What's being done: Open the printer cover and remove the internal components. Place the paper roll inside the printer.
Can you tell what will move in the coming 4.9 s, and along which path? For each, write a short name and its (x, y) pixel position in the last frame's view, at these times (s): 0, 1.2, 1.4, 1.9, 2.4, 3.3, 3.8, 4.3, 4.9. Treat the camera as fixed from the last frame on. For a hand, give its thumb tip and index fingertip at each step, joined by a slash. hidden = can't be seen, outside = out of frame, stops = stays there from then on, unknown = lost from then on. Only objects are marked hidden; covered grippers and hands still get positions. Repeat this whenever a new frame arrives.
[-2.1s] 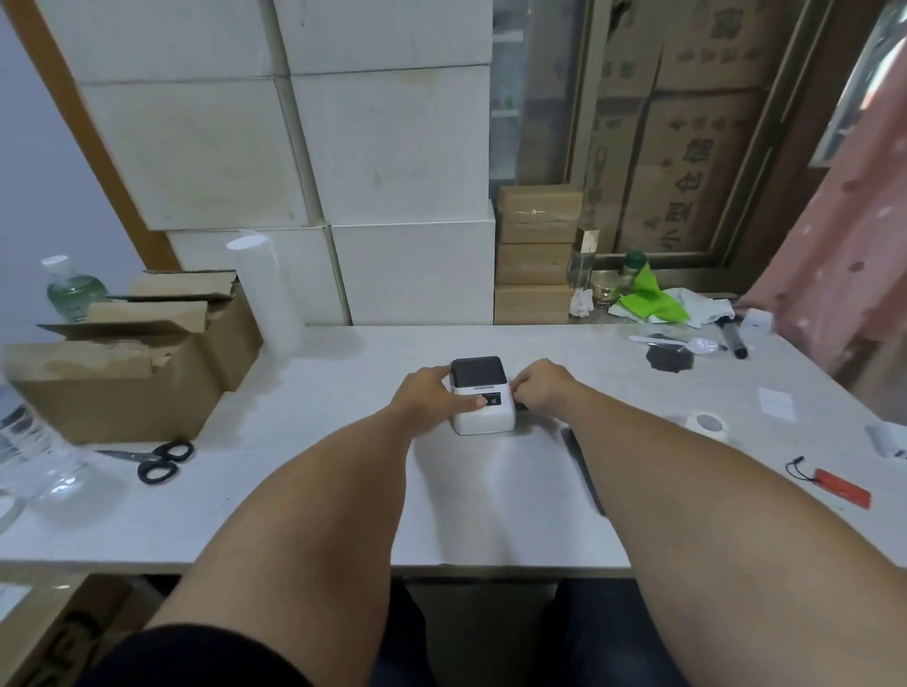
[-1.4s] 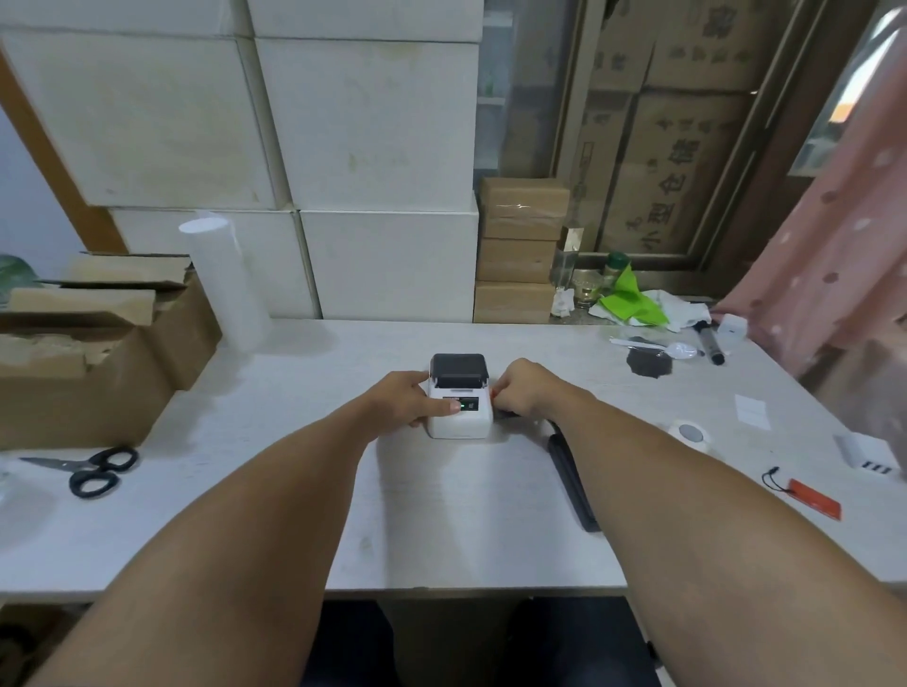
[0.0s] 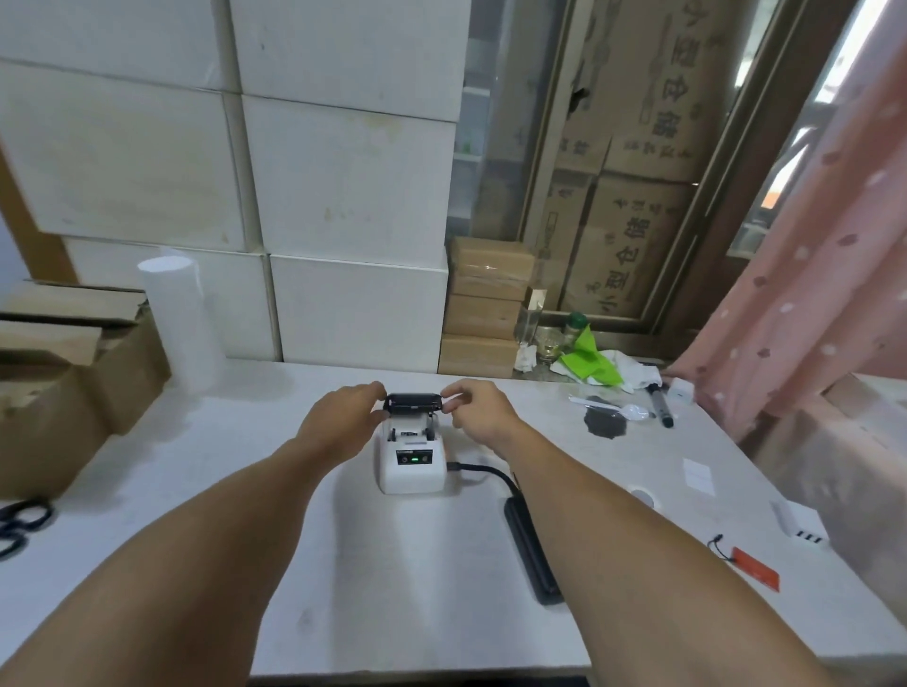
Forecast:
white label paper roll: (642, 499) (642, 499) (642, 499) (642, 499) (642, 499) (642, 499) (642, 499) (642, 499) (635, 528)
small white spent roll core: (411, 424) (411, 424) (403, 431) (403, 434) (404, 434) (577, 411) (588, 432) (600, 453) (600, 453)
left hand: (381, 404)/(379, 396) (397, 417)/(385, 418) (398, 453)/(385, 425) (398, 456)/(393, 424) (397, 458)/(396, 428) (394, 459)/(403, 431) (399, 460)/(406, 432) (399, 460)/(404, 431) (403, 458)/(390, 431)
right hand: (471, 415)/(443, 401) (419, 439)/(427, 439) (410, 446)/(410, 447) (419, 440)/(423, 439) (408, 439)/(405, 433) (567, 425)/(573, 424) (598, 454)/(606, 453) (582, 485)/(610, 493) (608, 510)/(621, 502)

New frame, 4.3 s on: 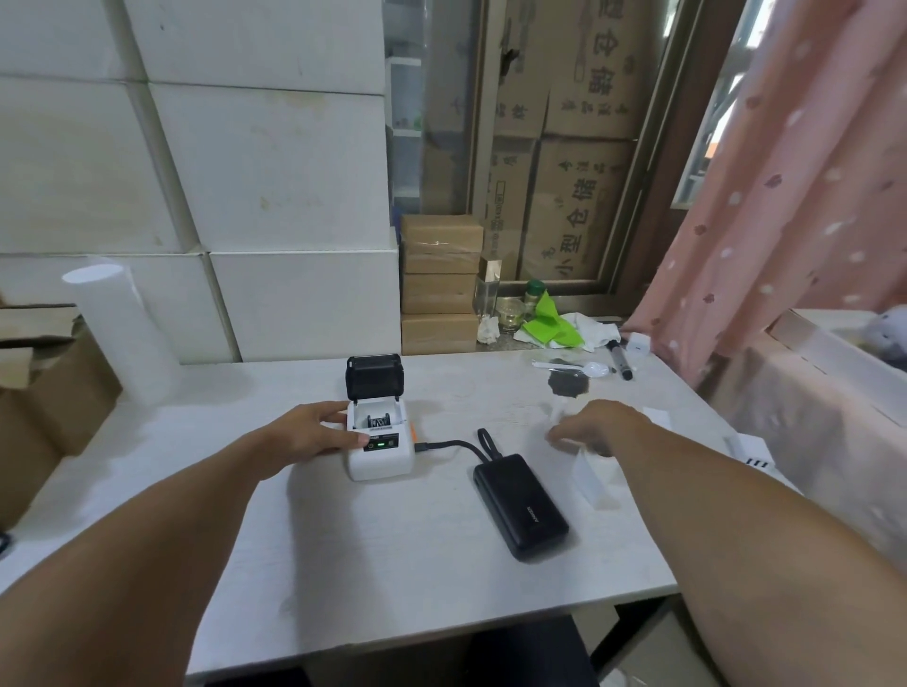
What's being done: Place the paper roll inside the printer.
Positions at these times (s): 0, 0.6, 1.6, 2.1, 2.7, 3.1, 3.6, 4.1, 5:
white label paper roll: (595, 479) (594, 478) (363, 331) (361, 324) (356, 340) (360, 330) (357, 343) (350, 341) (367, 368)
left hand: (368, 443)/(371, 414) (372, 441)/(358, 415) (405, 337)/(367, 303) (393, 330)/(360, 295) (382, 339)/(365, 318) (384, 345)/(361, 300) (381, 361)/(353, 337) (386, 340)/(351, 317) (380, 380)/(359, 373)
right hand: (551, 443)/(579, 447) (577, 463)/(590, 454) (367, 314)/(365, 320) (368, 326)/(374, 325) (356, 319)/(375, 325) (362, 339)/(370, 342) (357, 356)/(384, 349) (364, 335)/(382, 352) (388, 382)/(384, 388)

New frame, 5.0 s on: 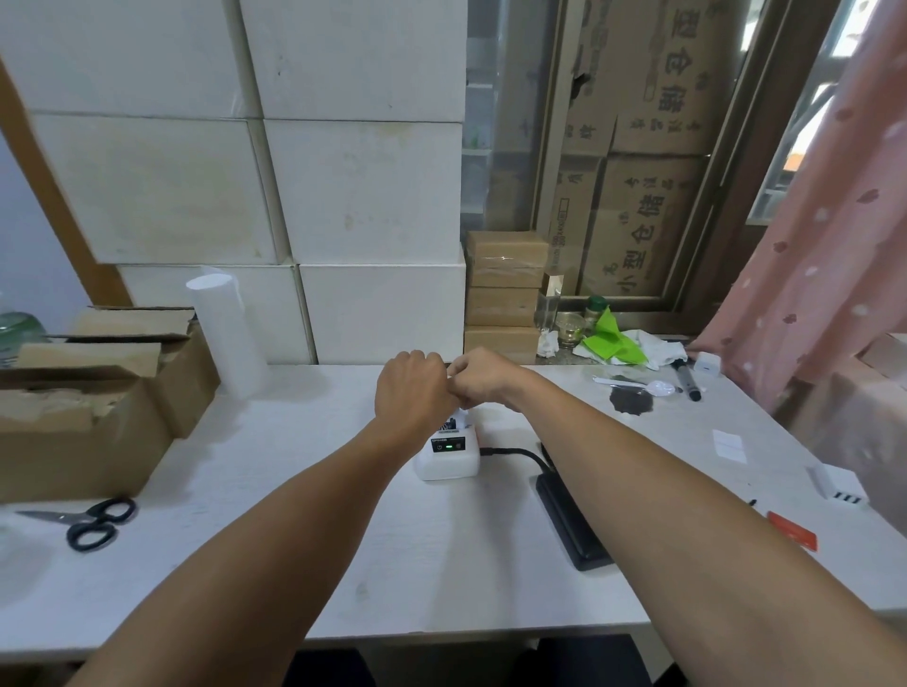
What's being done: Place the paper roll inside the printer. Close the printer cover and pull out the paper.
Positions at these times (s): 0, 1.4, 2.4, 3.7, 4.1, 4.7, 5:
black lid of label printer: (453, 387) (453, 387) (453, 387) (453, 387) (449, 373) (452, 409) (449, 416)
white label paper roll: (451, 371) (453, 402) (462, 397) (448, 422) stops
left hand: (446, 387)/(428, 379) (435, 412)/(415, 424) (418, 419)/(420, 418) (428, 427)/(420, 420) (425, 383)/(434, 359) (427, 401)/(440, 398) (426, 418)/(434, 406)
right hand: (454, 388)/(451, 394) (458, 423)/(462, 406) (465, 418)/(467, 401) (463, 419)/(455, 409) (463, 412)/(463, 414) (469, 386)/(476, 403) (454, 416)/(471, 414)

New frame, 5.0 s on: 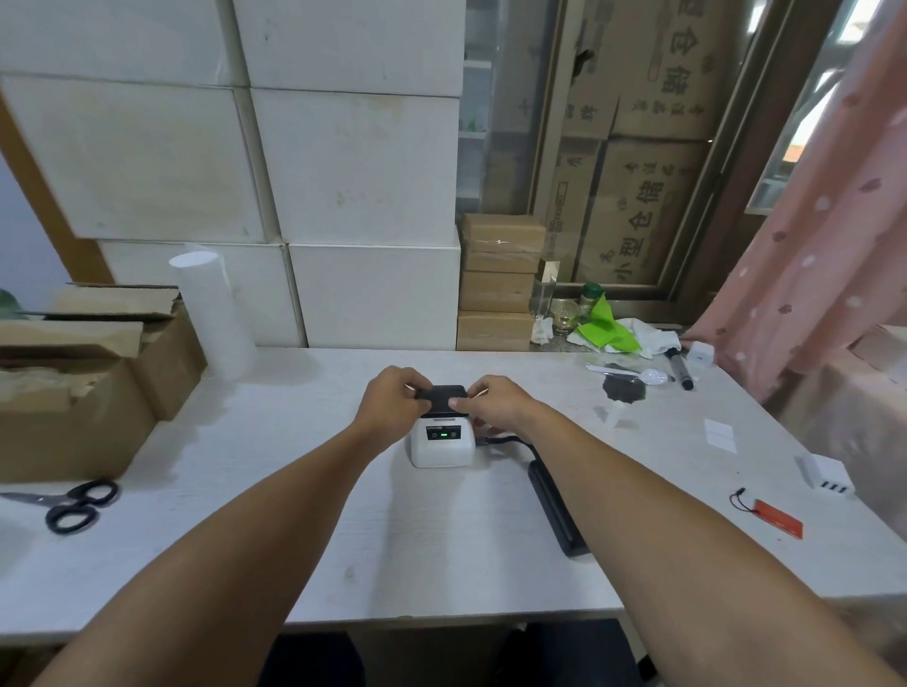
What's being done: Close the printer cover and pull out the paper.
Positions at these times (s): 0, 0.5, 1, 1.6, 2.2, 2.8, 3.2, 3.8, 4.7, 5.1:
black lid of label printer: (442, 399) (441, 400) (438, 399) (436, 378) (437, 369) (434, 370) (434, 369) (436, 371) (439, 393) (437, 394)
left hand: (420, 403)/(428, 391) (420, 401)/(414, 384) (404, 402)/(408, 384) (404, 384)/(408, 371) (407, 370)/(408, 367) (405, 371)/(408, 367) (406, 370)/(408, 367) (402, 374)/(413, 362) (412, 394)/(421, 393) (426, 394)/(411, 382)
right hand: (448, 401)/(466, 400) (446, 402)/(463, 410) (463, 375)/(468, 387) (476, 361)/(473, 369) (440, 406)/(446, 385) (442, 401)/(441, 390) (444, 397)/(441, 398) (444, 399)/(451, 415) (444, 411)/(459, 390) (445, 409)/(462, 388)

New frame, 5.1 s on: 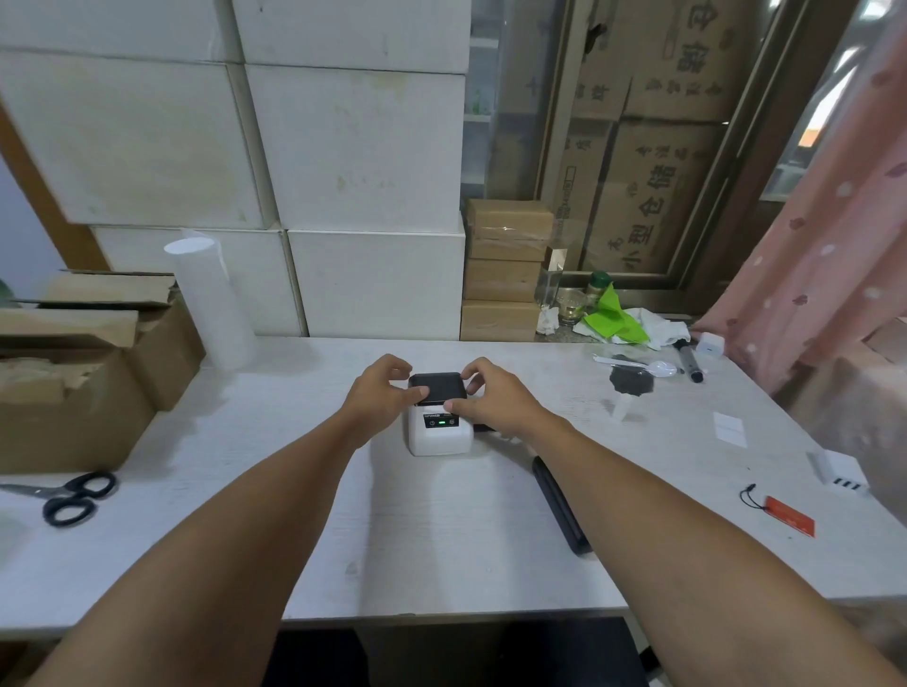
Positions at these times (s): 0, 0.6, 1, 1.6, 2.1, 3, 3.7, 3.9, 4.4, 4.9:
small white paper slip: hidden hidden hidden hidden hidden hidden (468, 385) (493, 371) (544, 393) (569, 402)
left hand: (426, 386)/(412, 373) (423, 392)/(414, 382) (421, 392)/(411, 381) (433, 429)/(421, 377) (434, 428)/(437, 382) (436, 426)/(435, 387) (433, 429)/(429, 382) stops
right hand: (446, 401)/(463, 379) (446, 390)/(460, 398) (447, 388)/(460, 398) (437, 398)/(438, 402) (441, 398)/(442, 389) (428, 398)/(435, 404) (468, 374)/(473, 382) (493, 352)/(496, 371) (553, 392)/(544, 391) (574, 409)/(577, 411)

